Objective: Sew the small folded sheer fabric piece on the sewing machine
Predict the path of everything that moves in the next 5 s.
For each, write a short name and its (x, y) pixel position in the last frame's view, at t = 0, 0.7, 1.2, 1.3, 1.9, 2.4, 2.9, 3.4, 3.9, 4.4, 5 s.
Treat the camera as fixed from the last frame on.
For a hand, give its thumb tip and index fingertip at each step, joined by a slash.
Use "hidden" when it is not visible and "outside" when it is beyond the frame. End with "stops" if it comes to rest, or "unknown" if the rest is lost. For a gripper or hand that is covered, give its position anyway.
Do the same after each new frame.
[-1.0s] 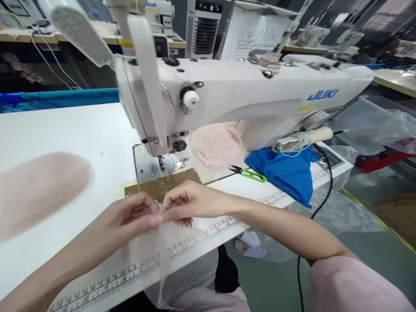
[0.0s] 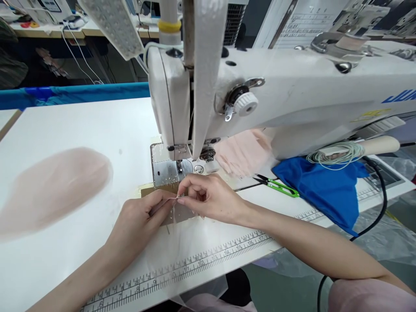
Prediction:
small folded sheer pink fabric piece: (180, 222) (177, 223) (178, 223) (178, 222) (178, 224) (178, 240) (181, 224) (186, 211) (187, 204) (191, 199) (191, 196)
left hand: (173, 200)/(176, 202) (169, 199)/(175, 200) (169, 199)/(175, 199) (169, 199)/(176, 200) (170, 199)/(169, 206) (172, 206)/(178, 192) (174, 203)/(173, 205) (170, 203)/(183, 199) (180, 198)/(186, 192) (179, 196)/(191, 181) (178, 193)/(189, 175)
right hand: (180, 199)/(181, 198) (181, 201)/(180, 198) (182, 200)/(181, 196) (181, 201)/(180, 197) (182, 205)/(177, 200) (186, 210)/(187, 219) (186, 194)/(186, 199) (181, 184)/(180, 183) (189, 185)/(183, 180) (190, 182)/(191, 176) (190, 180)/(192, 174)

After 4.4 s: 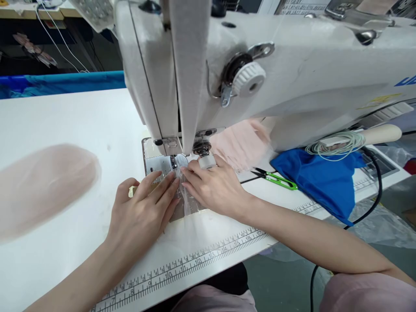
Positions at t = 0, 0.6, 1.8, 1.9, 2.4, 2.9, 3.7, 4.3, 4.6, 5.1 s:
small folded sheer pink fabric piece: (185, 197) (186, 194) (185, 194) (186, 194) (184, 198) (181, 193) (182, 193) (179, 188) (177, 187) (177, 178)
left hand: (173, 194)/(185, 178) (172, 191)/(183, 172) (172, 190)/(181, 172) (172, 190)/(180, 172) (180, 241)/(175, 210) (176, 209)/(171, 208) (180, 210)/(175, 218) (177, 217)/(187, 203) (175, 210)/(187, 195) (170, 193)/(182, 180)
right hand: (184, 179)/(186, 172) (185, 176)/(187, 170) (185, 173)/(186, 167) (185, 174)/(186, 167) (202, 242)/(196, 218) (200, 209)/(205, 203) (195, 199)/(200, 207) (193, 203)/(193, 208) (191, 197)/(190, 203) (190, 182)/(185, 186)

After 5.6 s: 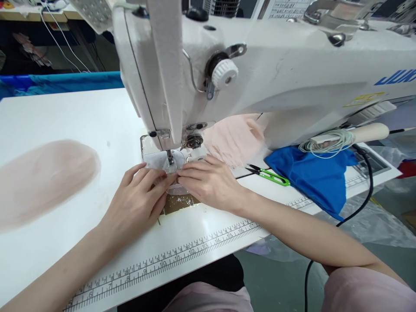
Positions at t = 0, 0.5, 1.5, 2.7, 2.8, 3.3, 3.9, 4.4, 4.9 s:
small folded sheer pink fabric piece: (172, 170) (172, 174) (172, 168) (169, 163) (168, 162) (166, 180) (176, 187) stops
left hand: (164, 188)/(177, 175) (168, 200)/(178, 186) (161, 186)/(174, 173) (162, 179)/(171, 164) (162, 179)/(170, 165) (161, 184)/(158, 183) (167, 182)/(173, 167) (173, 190)/(176, 168) (173, 190)/(176, 168)
right hand: (184, 177)/(181, 181) (187, 180)/(183, 186) (184, 173)/(177, 175) (182, 167)/(176, 169) (182, 167)/(176, 168) (189, 171)/(173, 169) (184, 175)/(175, 173) (179, 176)/(176, 166) (179, 177)/(176, 164)

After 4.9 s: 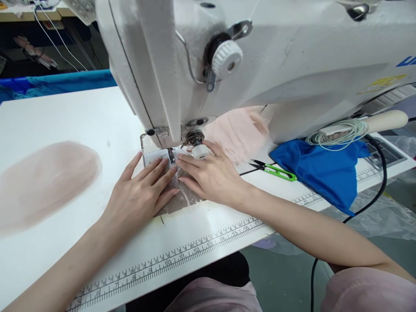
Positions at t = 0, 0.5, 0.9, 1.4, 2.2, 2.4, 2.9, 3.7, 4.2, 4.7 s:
small folded sheer pink fabric piece: (179, 184) (178, 183) (174, 179) (177, 176) (171, 172) (172, 178) (171, 179) (174, 178) (173, 176) (174, 171)
left hand: (176, 189)/(178, 167) (176, 188)/(176, 165) (173, 211)/(177, 197) (174, 198)/(176, 173) (174, 177)/(178, 177) (171, 181)/(177, 180) (164, 197)/(179, 180) (167, 194)/(182, 176) (164, 190)/(180, 174) (162, 191)/(181, 178)
right hand: (181, 175)/(178, 162) (181, 174)/(176, 161) (189, 179)/(188, 183) (188, 184)/(189, 189) (180, 170)/(175, 170) (180, 177)/(176, 181) (188, 186)/(186, 194) (190, 184)/(188, 193) (189, 179)/(183, 185) (187, 180)/(182, 183)

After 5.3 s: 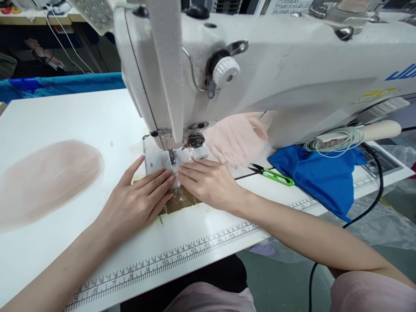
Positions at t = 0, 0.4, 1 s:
left hand: (169, 194)/(179, 178) (168, 189)/(174, 171) (169, 193)/(173, 175)

